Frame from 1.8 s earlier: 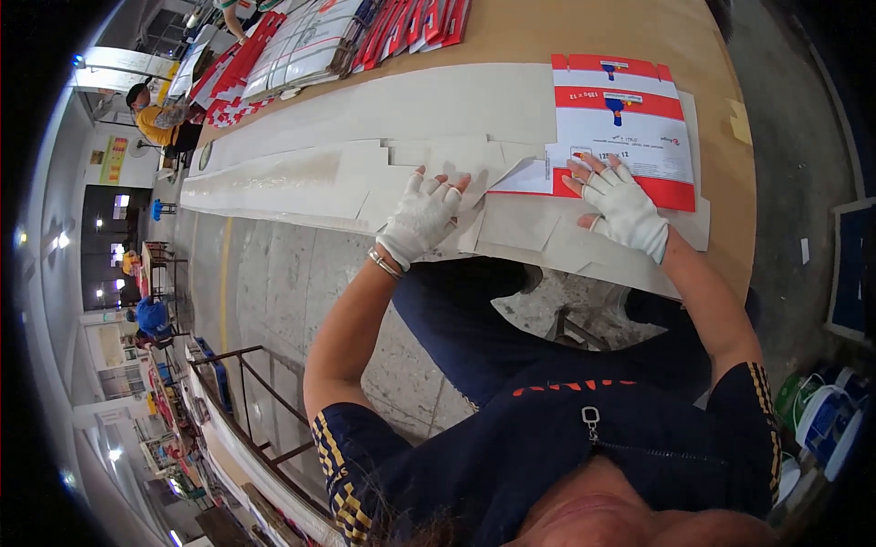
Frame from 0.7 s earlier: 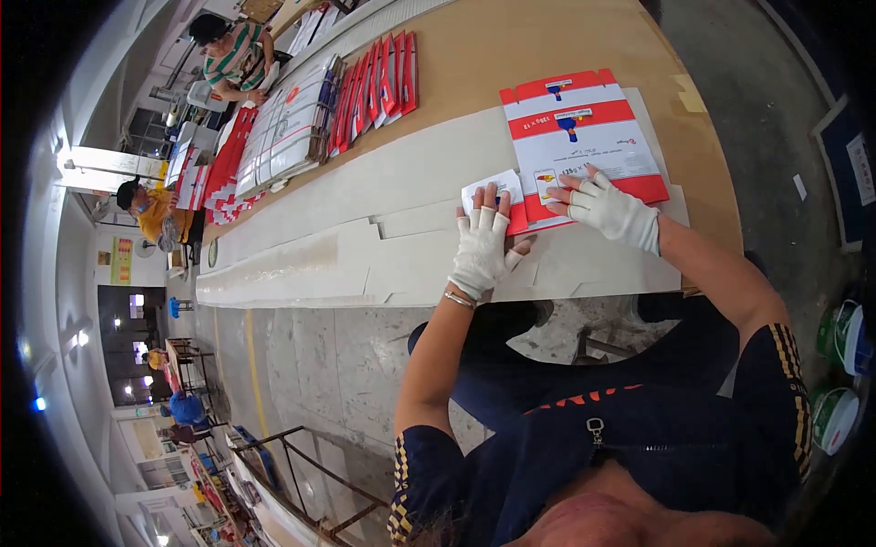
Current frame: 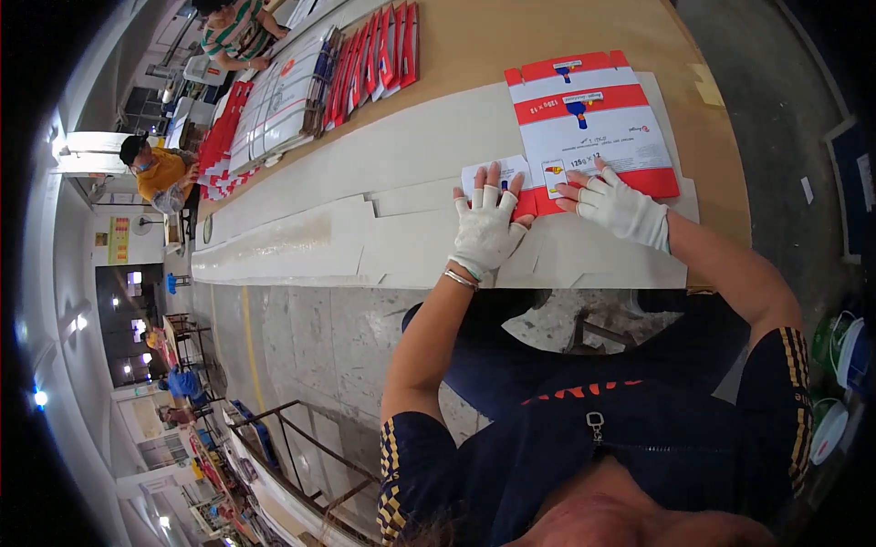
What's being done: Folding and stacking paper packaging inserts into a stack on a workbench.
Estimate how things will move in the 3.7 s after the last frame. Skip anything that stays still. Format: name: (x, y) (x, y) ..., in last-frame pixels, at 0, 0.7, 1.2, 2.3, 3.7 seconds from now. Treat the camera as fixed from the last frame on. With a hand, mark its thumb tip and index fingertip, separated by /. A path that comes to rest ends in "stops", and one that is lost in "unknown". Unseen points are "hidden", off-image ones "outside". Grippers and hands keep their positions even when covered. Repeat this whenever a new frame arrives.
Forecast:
red and white printed carton blank: (582, 141) (584, 141) (528, 93) hidden hidden
red and white printed carton blank: hidden hidden hidden (575, 190) (585, 169)
left hand: (529, 220)/(516, 176) (519, 142)/(506, 130) (522, 201)/(508, 178) (499, 224)/(487, 200) (515, 208)/(508, 205)
right hand: (589, 213)/(562, 199) (626, 243)/(620, 207) (613, 146)/(620, 106) (697, 285)/(655, 244) (689, 235)/(690, 195)

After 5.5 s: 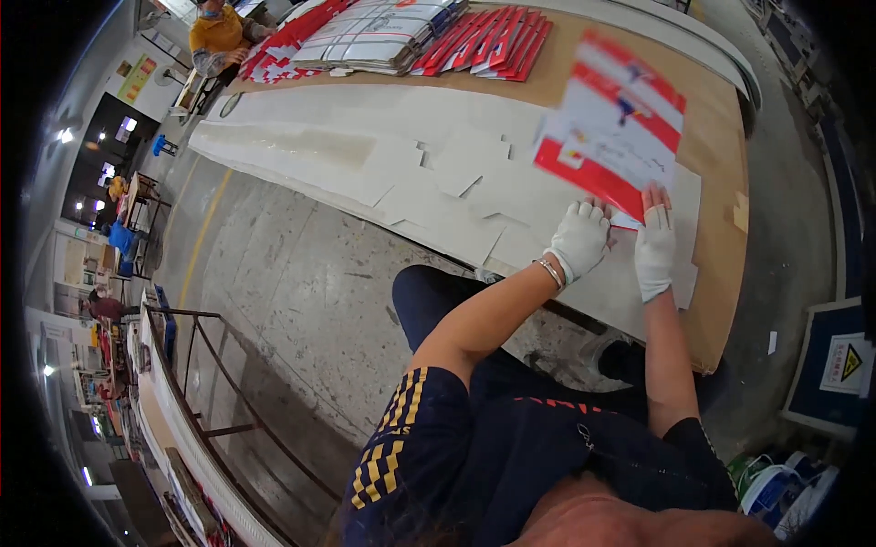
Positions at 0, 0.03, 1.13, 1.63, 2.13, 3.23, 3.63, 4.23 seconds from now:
red and white printed carton blank: (613, 137) (603, 143) (656, 196) (634, 203) (630, 201) (636, 197) (633, 202) (640, 197)
left hand: (606, 239)/(601, 216) (608, 243)/(603, 214) (538, 220)/(538, 202) (499, 254)/(504, 200) (490, 200)/(468, 166) (558, 237)/(567, 196) (555, 238)/(569, 205) (584, 198)/(575, 163)
right hand: (649, 217)/(650, 185) (651, 216)/(651, 184) (680, 274)/(685, 240) (601, 273)/(599, 236) (600, 272)/(599, 234) (611, 255)/(596, 231) (608, 261)/(592, 237) (617, 258)/(600, 235)

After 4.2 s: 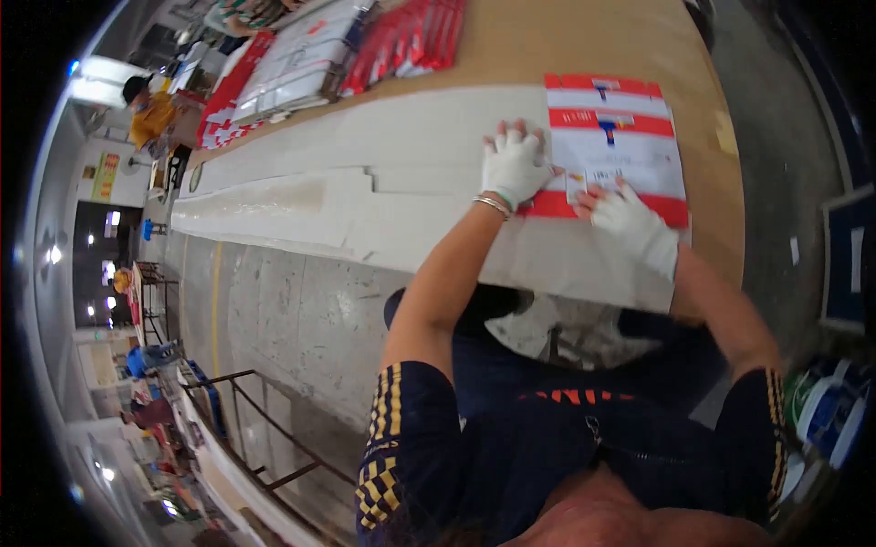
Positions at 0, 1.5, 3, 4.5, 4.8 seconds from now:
red and white printed carton blank: hidden (532, 183) (582, 177) (611, 147) (641, 175)
left hand: (551, 173)/(531, 138) (518, 221)/(508, 211) (528, 219)/(521, 211) (601, 194)/(581, 165) (617, 208)/(608, 181)
right hand: (602, 228)/(577, 209) (623, 206)/(585, 164) (693, 224)/(692, 196) (653, 199)/(648, 179) (616, 207)/(614, 182)

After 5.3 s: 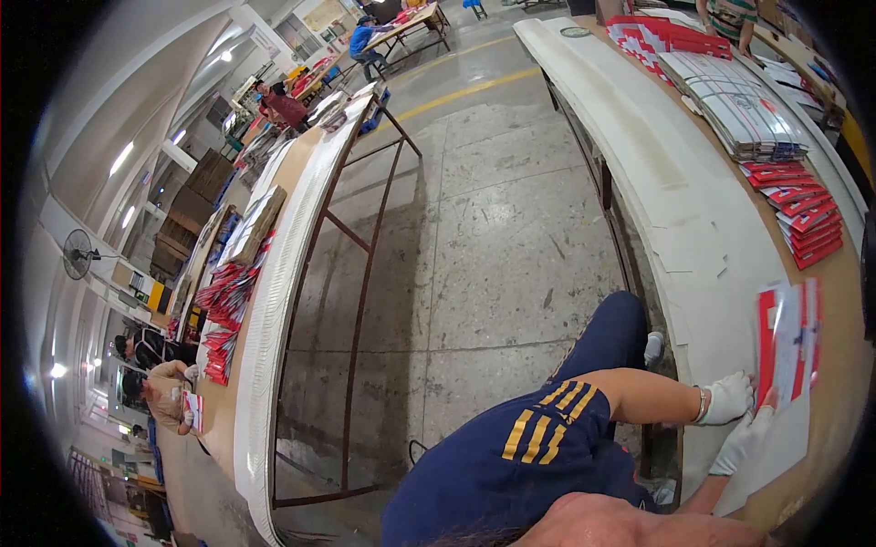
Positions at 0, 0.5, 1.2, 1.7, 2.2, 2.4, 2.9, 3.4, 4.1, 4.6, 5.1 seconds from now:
red and white printed carton blank: (783, 369) (789, 414) (784, 426) (777, 409) (768, 398) stops
left hand: (740, 412)/(748, 396) (721, 348)/(731, 333) (724, 344)/(716, 339) (734, 357)/(737, 347) (710, 368)/(731, 322) (691, 347)/(712, 309) (702, 315)/(705, 308) (706, 301)/(719, 290) (727, 294)/(723, 288) (709, 354)/(747, 337) (715, 365)/(743, 350)
right hand: (760, 411)/(778, 398) (791, 455)/(806, 449) (754, 484)/(776, 470) (741, 468)/(767, 446) (731, 415)/(753, 386) stops

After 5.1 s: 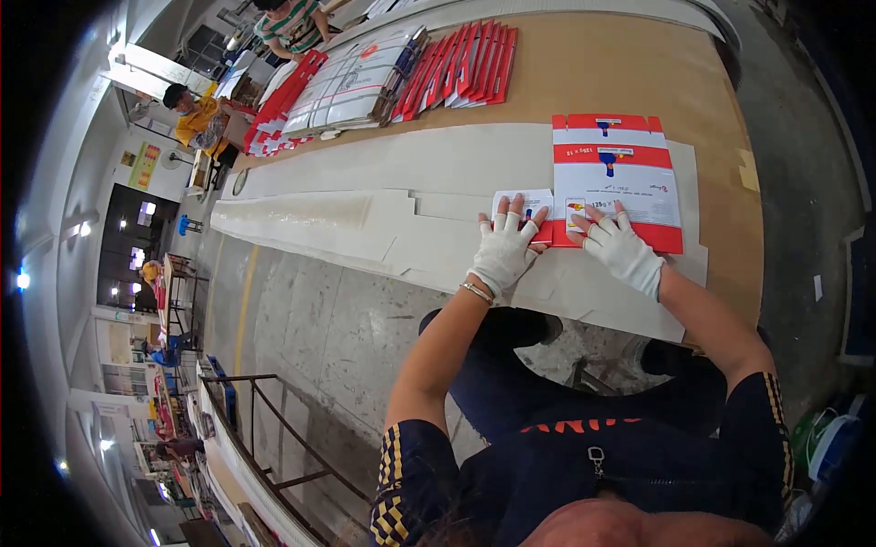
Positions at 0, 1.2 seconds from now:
left hand: (545, 248)/(544, 211) (586, 224)/(591, 204)
right hand: (597, 251)/(574, 231) (639, 269)/(638, 239)

